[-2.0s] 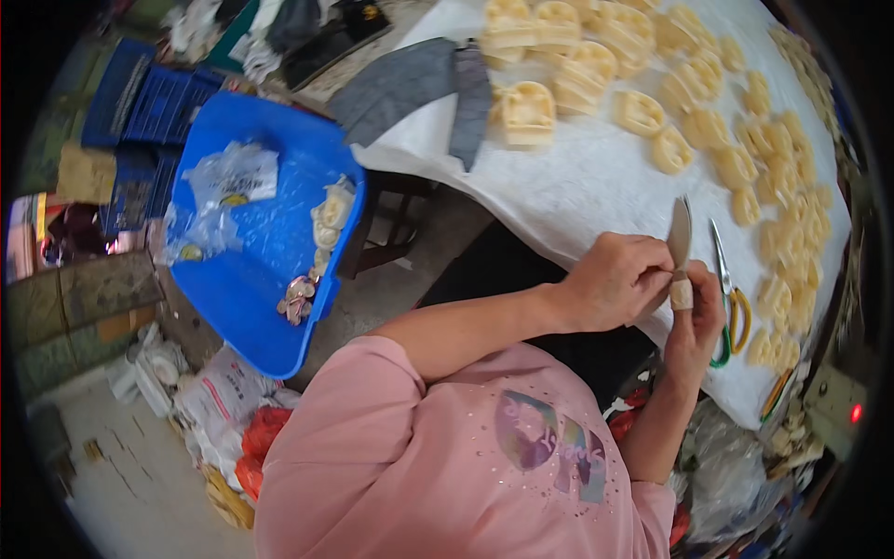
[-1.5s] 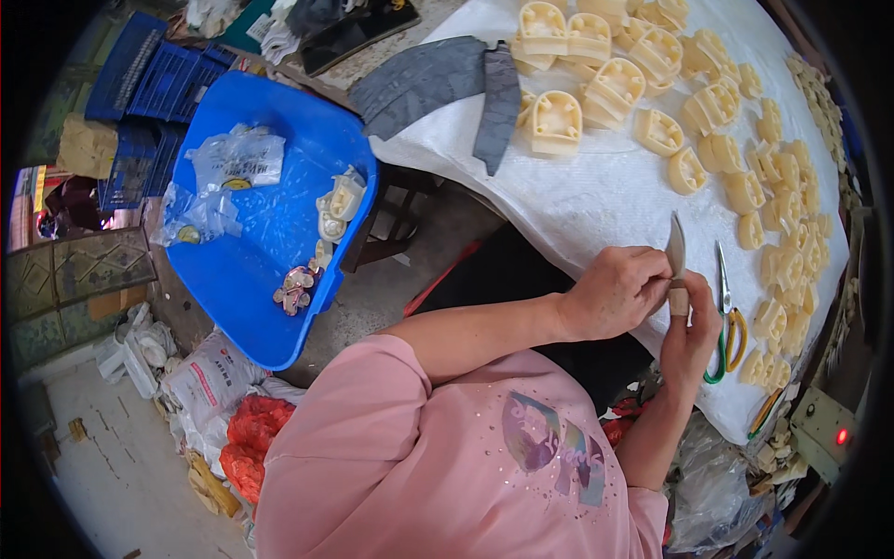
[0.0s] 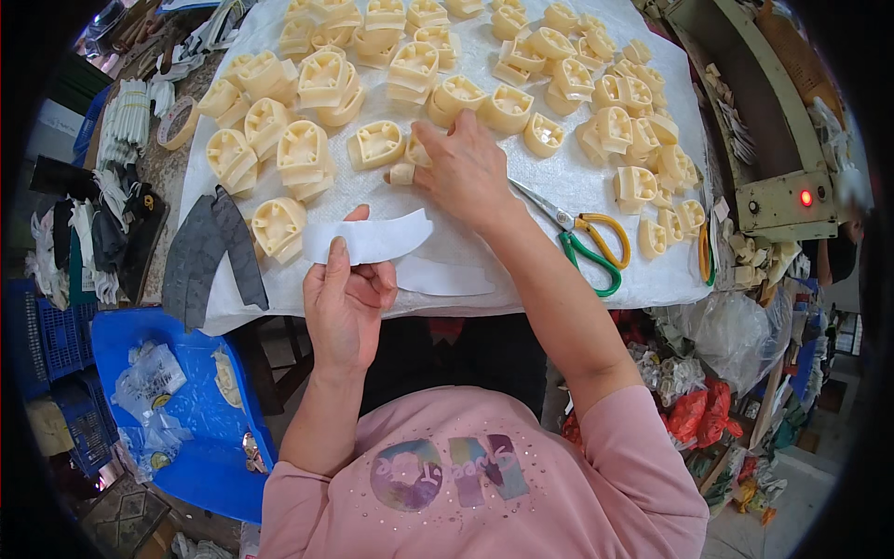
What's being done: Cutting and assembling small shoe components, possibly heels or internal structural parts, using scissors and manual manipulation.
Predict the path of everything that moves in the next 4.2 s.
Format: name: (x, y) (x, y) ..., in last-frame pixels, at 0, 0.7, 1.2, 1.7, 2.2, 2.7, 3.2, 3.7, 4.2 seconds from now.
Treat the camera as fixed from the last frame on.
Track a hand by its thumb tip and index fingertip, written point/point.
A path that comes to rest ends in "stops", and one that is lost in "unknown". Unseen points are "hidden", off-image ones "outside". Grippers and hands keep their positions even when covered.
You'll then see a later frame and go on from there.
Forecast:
white curved covering strip: (369, 239) (364, 258) (425, 267) (437, 272) (428, 273) (448, 269) (455, 279) (465, 310) (431, 286)
cream plastic shoe heel: (420, 148) (496, 181) (494, 306) (494, 302) (486, 290) (471, 274) (474, 277) (487, 307) (460, 284)
left hand: (335, 238)/(365, 209) (345, 257)/(377, 227) (425, 271)/(463, 239) (427, 278)/(470, 244) (407, 277)/(436, 245) (438, 275)/(453, 257) (451, 297)/(456, 264) (478, 309)/(466, 294) (439, 309)/(447, 303)
right hand: (427, 163)/(431, 124) (507, 209)/(507, 169) (505, 299)/(520, 292) (506, 300)/(521, 286) (497, 302)/(507, 275) (504, 301)/(488, 274) (497, 303)/(489, 267) (505, 321)/(487, 292) (480, 333)/(472, 292)

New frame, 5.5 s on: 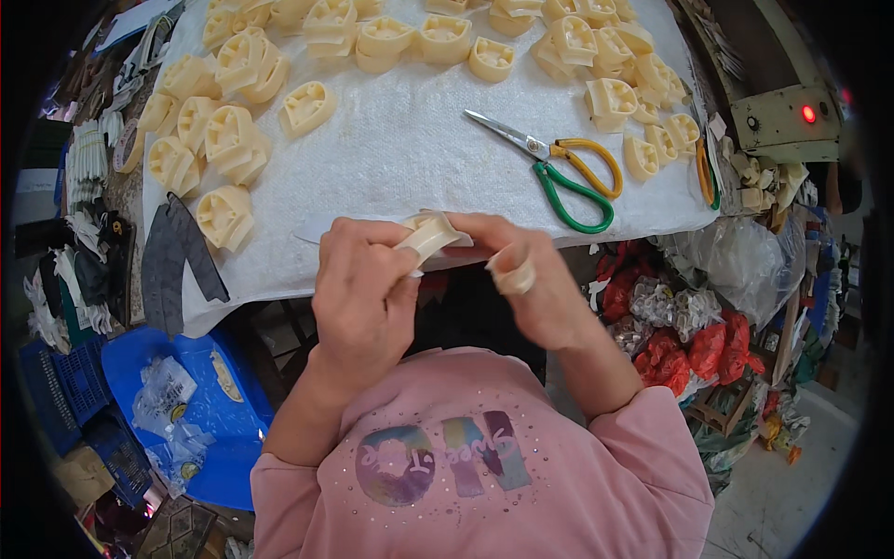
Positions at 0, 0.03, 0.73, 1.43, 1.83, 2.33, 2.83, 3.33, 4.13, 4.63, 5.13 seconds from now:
white curved covering strip: (454, 239) (452, 241) (448, 239) (461, 268) (443, 210) (415, 226) (413, 261) (396, 198) (405, 207) (425, 225) (429, 282)
cream plastic shoe heel: (427, 238) (425, 240) (428, 234) (456, 245) (447, 240) (433, 260) (445, 276) (409, 240) (417, 247) (426, 235) (440, 249)
left hand: (414, 267)/(408, 267) (412, 266)/(404, 265) (423, 252)/(407, 249) (450, 248)/(428, 237) (442, 266)/(432, 263) (418, 239)/(439, 187) (388, 255)/(413, 175) (378, 223)/(384, 165) (350, 224)/(390, 166) (461, 304)/(368, 163) (458, 269)/(443, 204)
right hand: (475, 246)/(446, 222) (474, 247)/(444, 225) (497, 221)/(486, 156) (459, 231)/(470, 223) (470, 274)/(440, 185) (446, 299)/(457, 192) (425, 229)/(415, 240) (444, 236)/(402, 190) (442, 242)/(396, 196) (432, 265)/(428, 207) (454, 217)/(454, 205)

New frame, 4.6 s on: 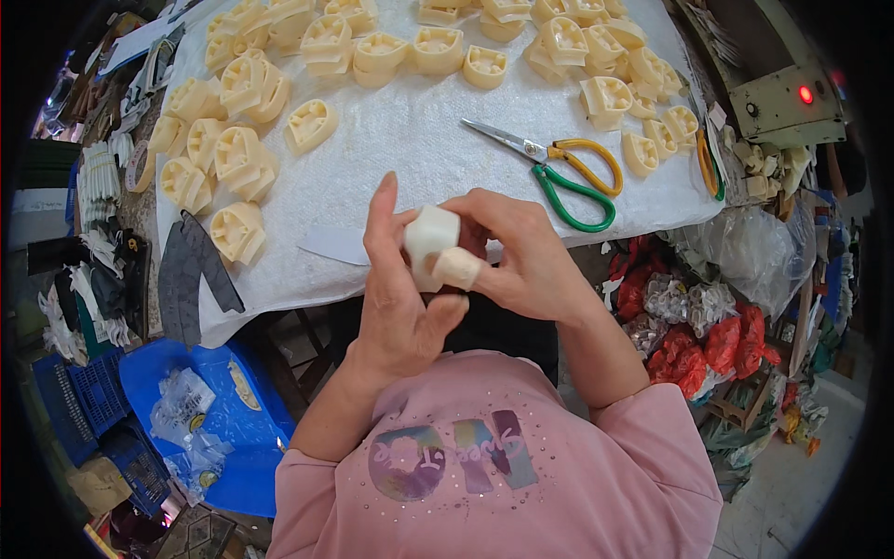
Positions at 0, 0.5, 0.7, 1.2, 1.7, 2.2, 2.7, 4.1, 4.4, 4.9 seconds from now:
white curved covering strip: (430, 238) (436, 292) (457, 217) (458, 208) (371, 225) (357, 263) (367, 269) (412, 219) (426, 230) (436, 232)
cream plastic shoe heel: (432, 247) (446, 260) (447, 255) (450, 239) (406, 212) (397, 246) (408, 256) (414, 252) (425, 261) (433, 263)
green and yellow handled scissors: (541, 154) (541, 154) (541, 154) (541, 154) (547, 155) (554, 276) (521, 307) (562, 289) (566, 288) (566, 281)
left hand: (464, 312)/(374, 181) (465, 278)/(446, 217) (468, 267)/(428, 216) (466, 243)/(424, 205) (419, 254)/(393, 162) (406, 294)/(378, 200) (439, 303)/(397, 219) (435, 300)/(411, 207) (443, 306)/(429, 218) (448, 310)/(439, 223)
right hand: (439, 276)/(434, 220) (458, 229)/(458, 217) (480, 217)/(455, 210) (456, 242)/(461, 183) (590, 198)/(577, 159) (542, 339)/(533, 251) (528, 357)/(500, 315) (585, 334)/(576, 261) (590, 333)/(577, 261) (596, 318)/(580, 254)

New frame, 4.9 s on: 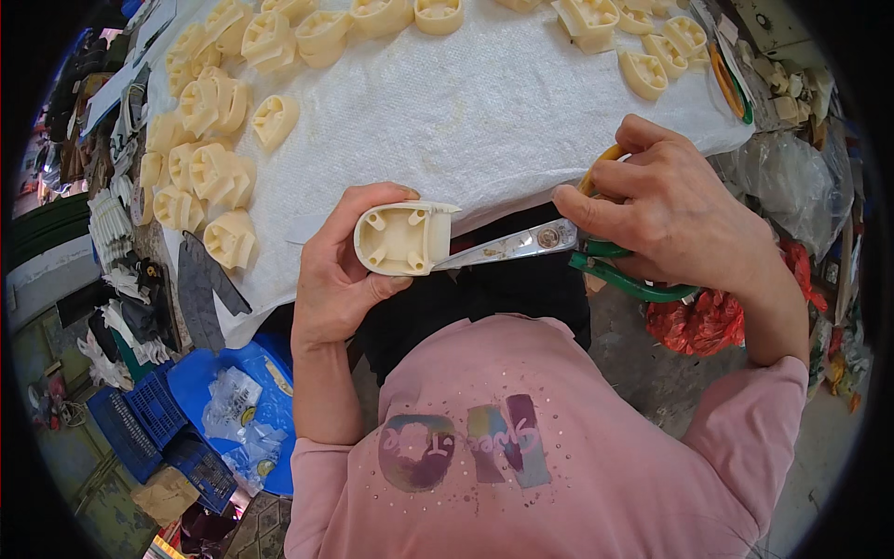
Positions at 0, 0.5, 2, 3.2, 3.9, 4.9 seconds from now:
white curved covering strip: (398, 205) (423, 152) (447, 172) (438, 169) (464, 125) (345, 237)
cream plastic shoe heel: (401, 239) (439, 177) (489, 145) (489, 145) (486, 147) (332, 282)
green and yellow handled scissors: (562, 236) (631, 123) (594, 84) (653, 114) (683, 102) (537, 92)
left hand: (423, 289)/(404, 193) (450, 217)/(414, 144) (462, 185)/(466, 124) (459, 184)/(455, 123) (464, 187)/(451, 121) (374, 298)/(315, 253)
right hand: (610, 273)/(576, 201) (632, 184)/(623, 115) (554, 120)/(553, 58) (616, 140)/(608, 69) (643, 125)/(647, 63) (404, 288)/(389, 271)

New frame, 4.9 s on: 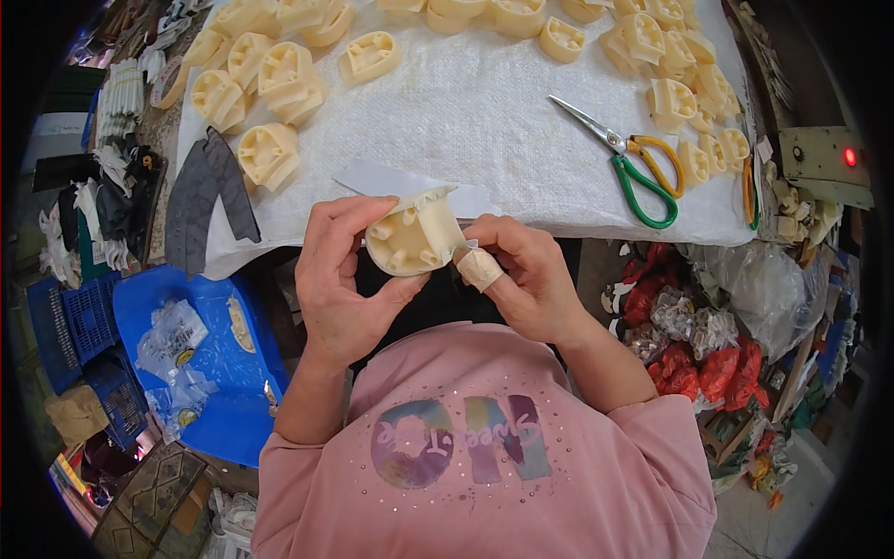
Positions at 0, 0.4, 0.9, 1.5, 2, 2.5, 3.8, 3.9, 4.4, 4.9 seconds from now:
white curved covering strip: (422, 197) (430, 205) (413, 202) (213, 306) (235, 310) hidden hidden hidden hidden hidden
cream plastic shoe heel: (412, 235) (419, 240) (408, 238) (216, 318) (238, 318) (230, 323) stops
white curved covering strip: (398, 183) (398, 183) (398, 183) (415, 191) (386, 180) (391, 175) (385, 179) (384, 179) (392, 178) (606, 83)
left hand: (423, 269)/(390, 200) (422, 275)/(397, 207) (419, 276)/(382, 205) (226, 322)/(207, 320) (244, 319)/(226, 310) (282, 267)/(272, 255) (387, 229)/(394, 208) (386, 230)/(393, 209) (407, 231)/(420, 215) (399, 230)/(424, 205)
right hand: (461, 268)/(452, 247) (467, 265)/(464, 253) (460, 268)/(439, 245) (468, 219)/(469, 197) (446, 207)/(436, 200) (448, 195)/(438, 190) (445, 203)/(439, 196) (441, 209)/(439, 199) (444, 211)/(440, 200) (632, 102)/(617, 82)

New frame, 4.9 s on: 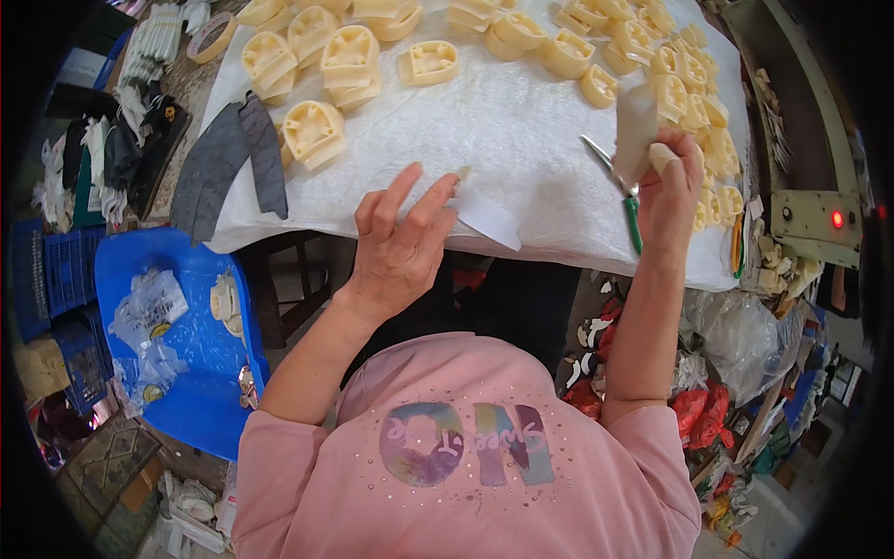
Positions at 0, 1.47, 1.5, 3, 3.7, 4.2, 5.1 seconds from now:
white curved covering strip: (636, 133) (450, 163) (451, 157) (480, 192) (491, 188) (532, 185) (517, 232)
cream plastic shoe heel: (599, 87) (599, 88) (606, 86) (554, 227) (529, 201) (537, 205) (526, 257)
left hand: (420, 234)/(454, 213) (433, 133)/(466, 115) (432, 131)/(466, 113) (480, 188)/(526, 166) (480, 180)/(506, 173) (505, 202)/(506, 175) (514, 234)/(502, 231)
right hand: (653, 152)/(643, 133) (590, 103)/(609, 82) (594, 102)/(614, 83) (556, 226)/(602, 204) (550, 239)/(556, 209) (538, 239)/(545, 215) (528, 274)/(532, 235)

